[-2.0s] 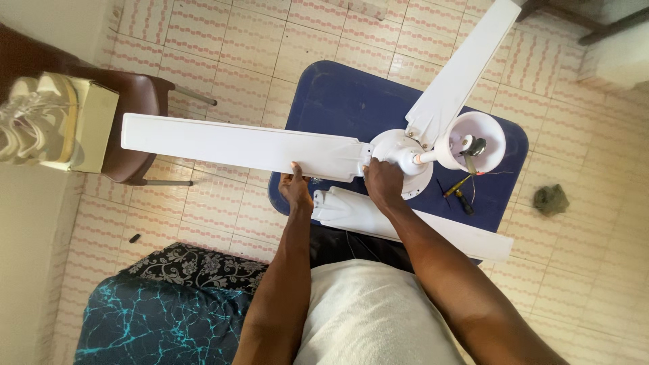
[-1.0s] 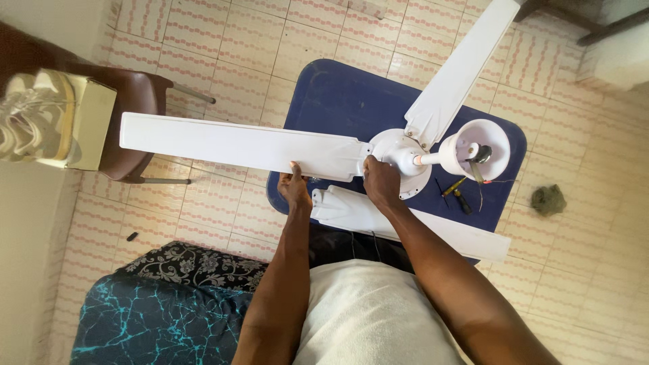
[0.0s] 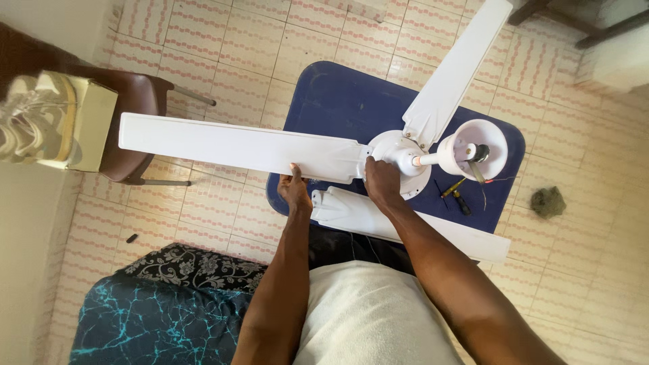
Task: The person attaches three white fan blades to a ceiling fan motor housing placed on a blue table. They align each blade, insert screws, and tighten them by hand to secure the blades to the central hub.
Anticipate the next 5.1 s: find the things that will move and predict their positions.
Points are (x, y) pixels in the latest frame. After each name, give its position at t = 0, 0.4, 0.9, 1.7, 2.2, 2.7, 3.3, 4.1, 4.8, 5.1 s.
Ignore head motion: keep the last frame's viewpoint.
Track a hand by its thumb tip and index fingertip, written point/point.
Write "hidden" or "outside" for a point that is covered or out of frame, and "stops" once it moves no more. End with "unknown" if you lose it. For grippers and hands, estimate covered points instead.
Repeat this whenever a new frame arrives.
white fan blade: (241, 146) (243, 148) (257, 155) (275, 165) (277, 165) (272, 162) (265, 165) (252, 158) (244, 152) (243, 151)
left hand: (294, 164)/(297, 163) (292, 165)/(296, 163) (294, 166)/(299, 166) (301, 166)/(299, 178) (371, 183)/(370, 178) (338, 155)/(330, 140) (317, 144)/(306, 146) (317, 139)/(308, 143) stops
right hand: (367, 170)/(370, 169) (363, 174)/(371, 185) (366, 179)/(370, 184) (384, 172)/(372, 177) (375, 176)/(367, 177) (372, 175)/(365, 175) (360, 173)/(360, 172) (373, 152)/(373, 147) (366, 154)/(362, 152) (366, 154)/(363, 157)

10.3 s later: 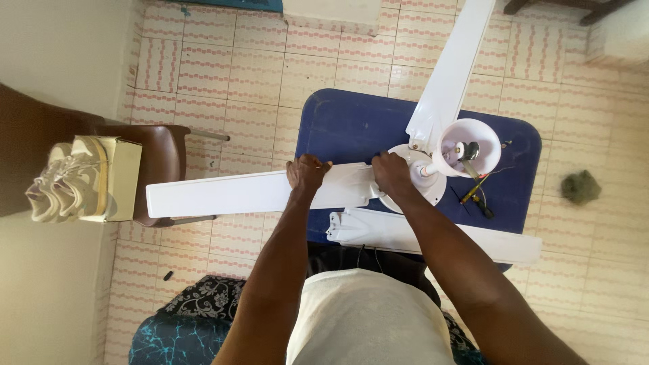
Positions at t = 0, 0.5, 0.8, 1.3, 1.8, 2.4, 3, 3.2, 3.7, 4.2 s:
white fan blade: (261, 192) (260, 193) (258, 193) (258, 193) (257, 193) (258, 194) (260, 194) (266, 193) (278, 194) (288, 194)
left hand: (331, 165)/(321, 171) (331, 166)/(320, 171) (330, 166)/(321, 172) (330, 165)/(319, 173) (330, 166)/(319, 173) (329, 166)/(319, 173) (330, 167)/(319, 172) (330, 167)/(319, 171) (326, 168)/(318, 172) (380, 189)/(371, 182)
right hand: (381, 174)/(381, 168) (380, 172)/(382, 173) (380, 172)/(382, 171) (379, 172)/(382, 171) (378, 172)/(380, 171) (381, 193)/(381, 190) (374, 186)/(384, 193) (381, 189)/(391, 197) (397, 203)/(398, 205) (430, 189)/(443, 178)

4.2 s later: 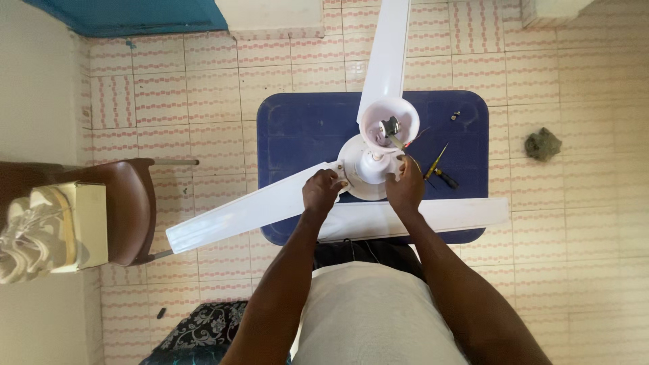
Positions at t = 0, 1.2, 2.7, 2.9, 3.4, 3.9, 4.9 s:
left hand: (345, 184)/(334, 179) (347, 184)/(341, 188) (338, 167)/(333, 166) (339, 164)/(340, 163) (343, 168)/(333, 164) (336, 170)/(337, 166) (337, 166)/(338, 168)
right hand: (389, 174)/(399, 161) (373, 162)/(366, 152) (368, 157)/(372, 151) (368, 159)/(370, 152) stops

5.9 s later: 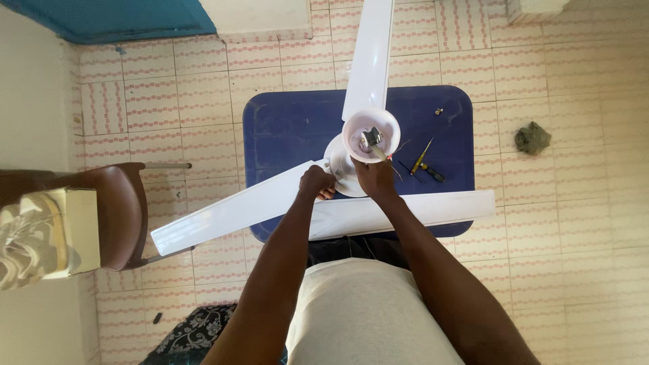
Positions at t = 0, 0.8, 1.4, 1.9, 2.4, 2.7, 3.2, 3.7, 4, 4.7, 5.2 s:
small metal screw: (438, 113) (438, 113) (438, 113) (438, 113) (438, 113) (438, 113) (438, 113) (438, 113) (439, 119) (457, 144) (462, 183)
left hand: (333, 184)/(330, 188) (334, 179)/(330, 189) (329, 180)/(333, 185) (333, 185)/(329, 186) (338, 187)/(330, 195) (359, 206)/(353, 205) (408, 197)/(402, 195) (435, 150)/(430, 145) (432, 149)/(423, 135) (431, 164)/(424, 157) (444, 191)/(440, 185)
right hand: (357, 161)/(353, 152) (354, 159)/(356, 153) (358, 167)/(353, 154) (357, 168)/(354, 157) (359, 167)/(375, 153) (371, 177)/(382, 160) (413, 176)/(416, 171) (445, 140)/(448, 126) (445, 132)/(438, 111) (456, 155)/(450, 151) (460, 187)/(460, 178)

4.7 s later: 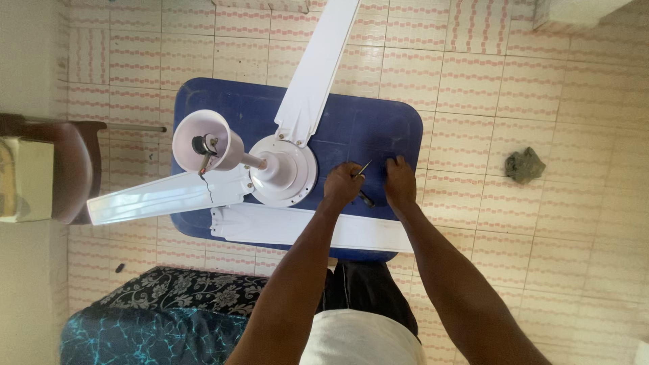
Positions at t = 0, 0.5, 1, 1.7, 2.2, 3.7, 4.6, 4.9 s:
small metal screw: (391, 161) (392, 203) (367, 215) hidden hidden hidden hidden hidden
small metal screw: (381, 121) (381, 121) (381, 121) (387, 196) (357, 230) hidden hidden hidden
left hand: (362, 178)/(359, 168) (368, 209)/(368, 201) (355, 206)/(356, 218) (357, 208)/(355, 214) (355, 207)/(357, 216) (369, 231)/(366, 239) (306, 228)/(307, 235) (342, 228)/(336, 232)
right hand: (393, 173)/(388, 167) (394, 206)/(396, 197) (369, 216)/(368, 209) (390, 200)/(387, 193) (372, 212)/(363, 224) (423, 224)/(427, 213) (407, 234)/(406, 244) (404, 239)/(407, 236)

